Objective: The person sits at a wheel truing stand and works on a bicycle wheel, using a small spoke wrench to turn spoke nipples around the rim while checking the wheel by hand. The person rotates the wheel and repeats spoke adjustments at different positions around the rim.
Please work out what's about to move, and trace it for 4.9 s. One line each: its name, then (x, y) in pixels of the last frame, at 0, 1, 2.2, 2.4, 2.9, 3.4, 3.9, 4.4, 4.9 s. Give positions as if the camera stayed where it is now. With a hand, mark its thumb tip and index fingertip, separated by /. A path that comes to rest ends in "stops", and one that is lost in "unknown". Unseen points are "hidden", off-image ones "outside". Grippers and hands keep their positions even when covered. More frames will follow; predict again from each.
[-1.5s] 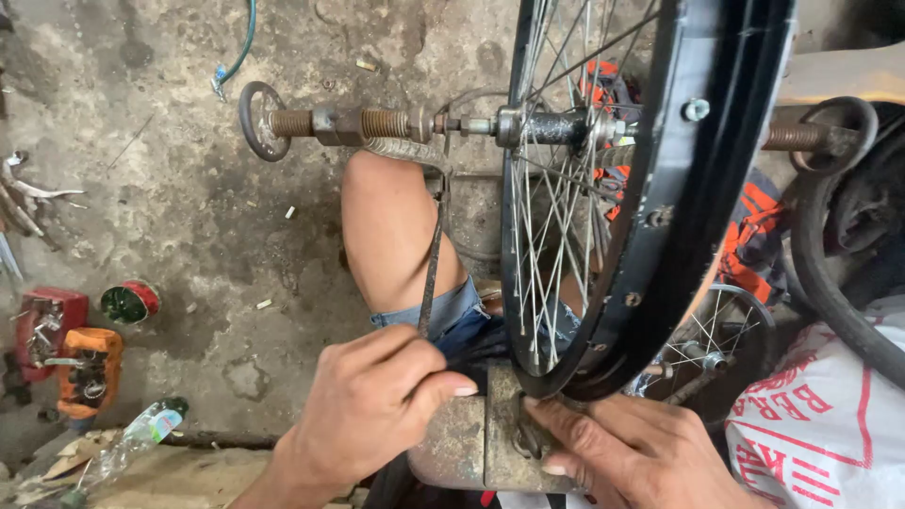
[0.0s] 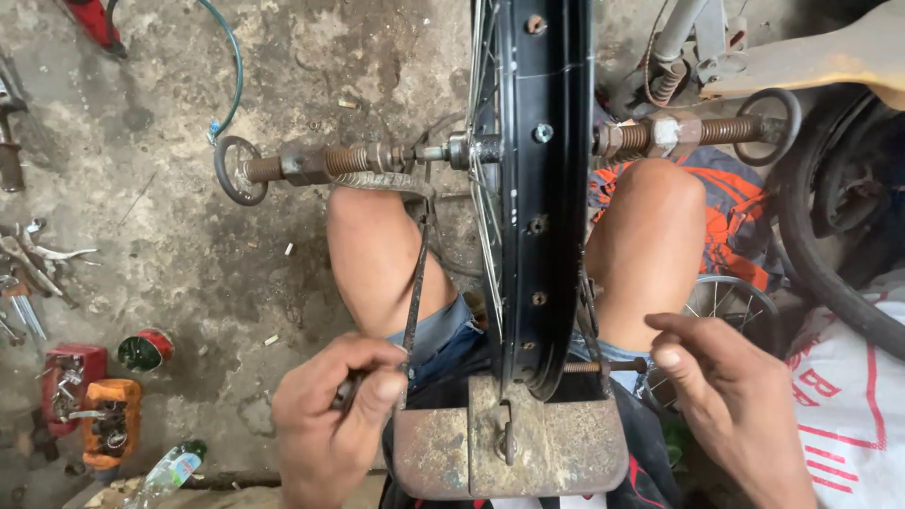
black-rimmed spoked bicycle wheel: (530, 156) (530, 156) (530, 156) (520, 115) (452, 127) (538, 104) (524, 121) (520, 112) (522, 109)
round silver spoke wrench: (344, 393) hidden (388, 424) (433, 400) (439, 368) (445, 336) hidden hidden hidden
left hand: (400, 371)/(392, 357) (483, 416)/(463, 367) (489, 407)/(444, 353) (497, 322)/(466, 280) (486, 393)/(482, 374) (517, 287)/(487, 304) (506, 336)/(493, 330) (492, 323)/(486, 337) (494, 297)/(478, 346)
right hand: (659, 348)/(663, 322) (645, 324)/(640, 309) (646, 260)/(650, 247) (671, 199)/(680, 189) (634, 198)/(651, 171) (636, 199)/(653, 174) (638, 198)/(657, 174) (640, 200)/(656, 173) (637, 201)/(653, 180)

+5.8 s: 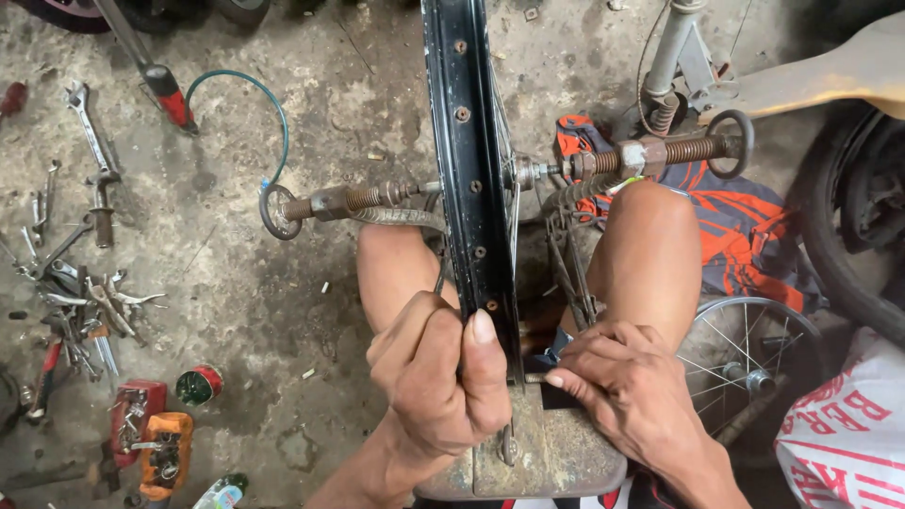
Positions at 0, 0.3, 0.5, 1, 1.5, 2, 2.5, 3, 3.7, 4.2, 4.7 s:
black-rimmed spoked bicycle wheel: (474, 177) (481, 180) (492, 180) (511, 184) (513, 164) (509, 162) (504, 171) (521, 191) (521, 176) (519, 174) (530, 180)
round silver spoke wrench: hidden hidden hidden hidden hidden hidden hidden hidden (413, 264) (410, 273) (405, 282)
left hand: (476, 310)/(468, 339) (476, 300)/(471, 332) (478, 295)/(469, 327) (484, 375)/(478, 351) (498, 384)/(492, 374) (503, 383)/(496, 367) (510, 355)/(490, 363) (435, 15)/(463, 102) (429, 261)/(434, 250) (441, 287)/(426, 250) (424, 284)/(418, 261)
right hand: (555, 377)/(562, 364) (557, 375)/(565, 366) (559, 375)/(571, 363) (528, 417)/(535, 349) (526, 373)/(534, 349) (517, 360)/(546, 359) (534, 284)/(548, 289) (586, 334)/(584, 270) (546, 262)/(555, 255) (532, 403)/(531, 366) (549, 379)/(565, 318)

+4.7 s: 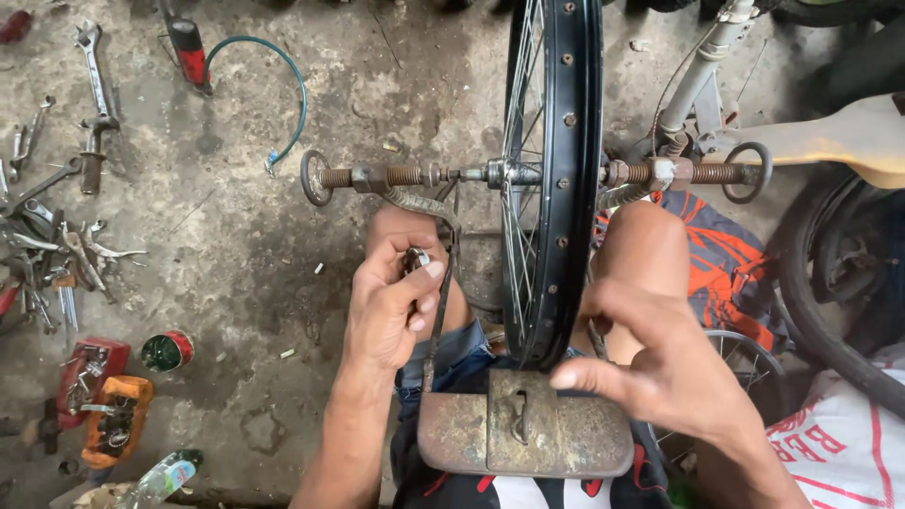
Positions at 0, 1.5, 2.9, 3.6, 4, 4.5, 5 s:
black-rimmed spoked bicycle wheel: (552, 175) (454, 178) (442, 174) (437, 170) (444, 163) stops
round silver spoke wrench: (417, 263) hidden (520, 323) stops
left hand: (436, 266)/(430, 244) (461, 326)/(463, 309) (498, 328)/(496, 313) (496, 331)/(491, 317) (500, 333)/(501, 319) (488, 335)/(488, 321) (493, 330)/(490, 321)
right hand: (561, 360)/(578, 305) (517, 308)/(516, 312) (534, 312)/(528, 303) (535, 310)/(535, 291) (539, 313)/(547, 299) (534, 318)/(546, 305) (534, 319)/(551, 310)

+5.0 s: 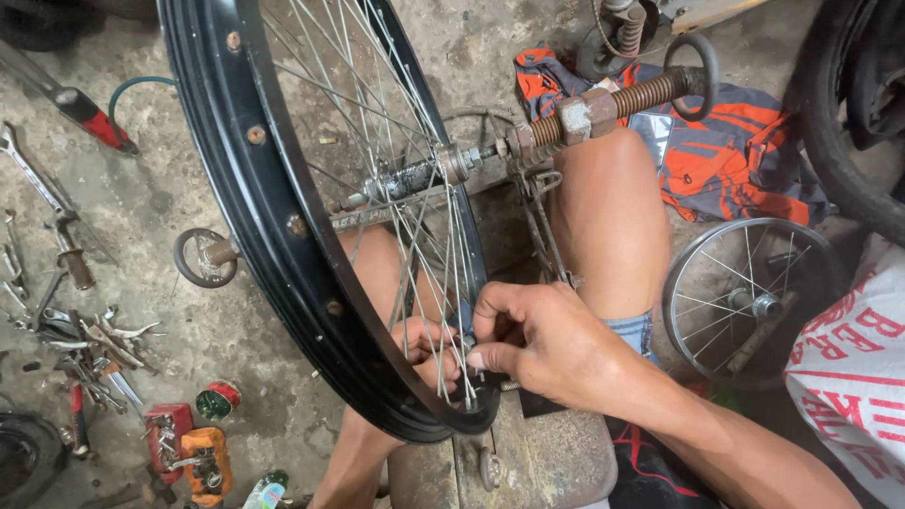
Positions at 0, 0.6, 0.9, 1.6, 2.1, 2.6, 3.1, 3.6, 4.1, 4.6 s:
black-rimmed spoked bicycle wheel: (339, 195) (323, 198) (331, 195) (361, 199) (452, 186) (475, 179) (475, 173) (473, 179) stops
left hand: (452, 357)/(453, 340) (454, 355)/(447, 344) (454, 353)/(453, 334) (463, 362)/(464, 339) (475, 352)/(477, 341) (486, 346)/(473, 346) (472, 338)/(467, 346) (469, 343)/(461, 367) (479, 335)/(483, 365) (475, 342)/(479, 364)
right hand: (474, 358)/(490, 341) (493, 346)/(493, 329) (491, 345)/(491, 336) (482, 364)/(496, 355) (499, 341)/(486, 327) (483, 351)/(492, 337) (480, 348)/(489, 346) (496, 342)/(488, 340) (488, 351)/(477, 341) (498, 343)/(484, 326)

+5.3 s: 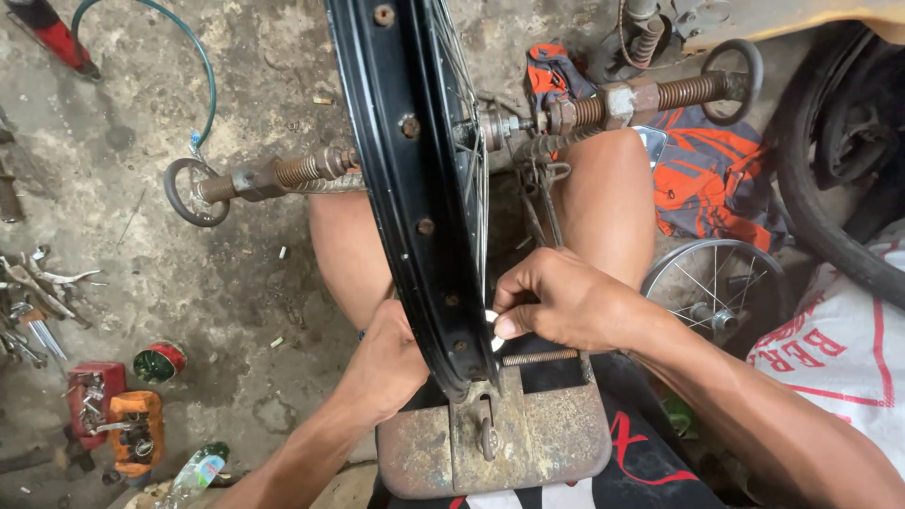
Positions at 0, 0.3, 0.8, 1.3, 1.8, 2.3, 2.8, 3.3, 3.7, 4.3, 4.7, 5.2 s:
black-rimmed spoked bicycle wheel: (427, 156) (409, 159) (384, 162) (434, 165) (504, 153) (488, 150) (372, 162) (356, 165) (339, 170) (342, 166) (338, 171) (480, 159)
round silver spoke wrench: (493, 329) (484, 334) (480, 341) (482, 335) (484, 328) (486, 325) (487, 323) (420, 340) (452, 372) (477, 358) (484, 349) (482, 341)
left hand: (469, 340)/(466, 352) (470, 344)/(465, 346) (469, 357)/(460, 350) (486, 346)/(472, 349) (480, 346)/(476, 347) (481, 340)/(477, 343) (457, 337)/(460, 320) (411, 350)/(402, 327) (441, 374)/(430, 357) (461, 360)/(453, 349) (462, 357)/(462, 344) (461, 333)/(464, 318)
right hand: (500, 332)/(503, 324) (500, 328)/(505, 318) (491, 332)/(502, 315) (499, 346)/(489, 333) (504, 323)/(486, 301) (495, 322)/(485, 300) (478, 323)/(499, 319) (487, 319)/(482, 304) (481, 333)/(482, 324) (493, 316)/(486, 316) (486, 346)/(480, 327) (515, 335)/(495, 338)

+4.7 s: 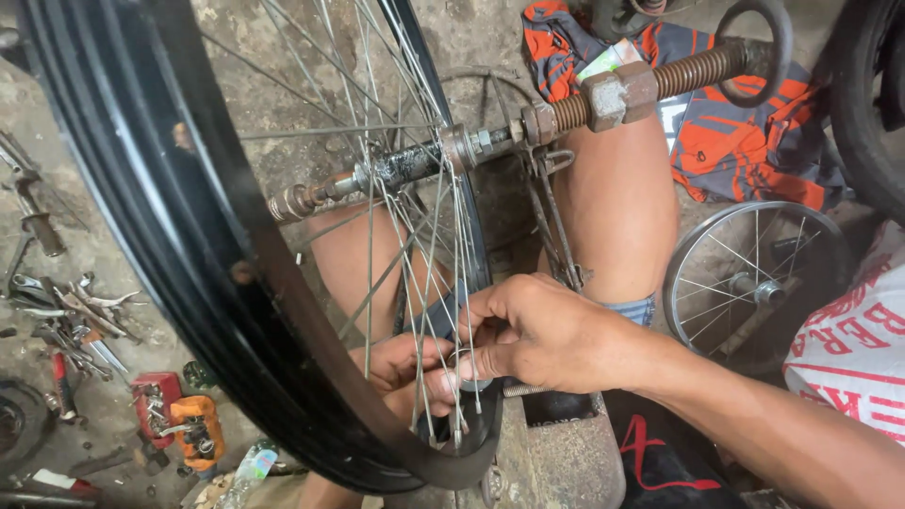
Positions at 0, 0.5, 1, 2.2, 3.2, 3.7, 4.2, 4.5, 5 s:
black-rimmed spoked bicycle wheel: (290, 198) (444, 164) (485, 149) (302, 185) (309, 191) (319, 184) (445, 161) (469, 157) (465, 158)
round silver spoke wrench: (468, 369) (465, 362) (462, 355) (395, 351) (485, 358) (475, 353) (471, 352) (468, 351) (460, 338)
left hand: (449, 375)/(451, 358) (443, 354)/(445, 337) (446, 355)/(436, 342) (389, 366)/(374, 350) (466, 360)/(462, 347) (461, 357)/(459, 338) (452, 336)/(451, 352) (457, 336)/(446, 365) (452, 333)/(445, 355)
right hand: (461, 377)/(458, 351) (503, 350)/(481, 354) (511, 316)/(511, 306) (476, 326)/(490, 304) (480, 329)/(492, 306) (490, 359)/(481, 319) (514, 345)/(503, 349) (514, 330)/(484, 301) (527, 323)/(489, 302)

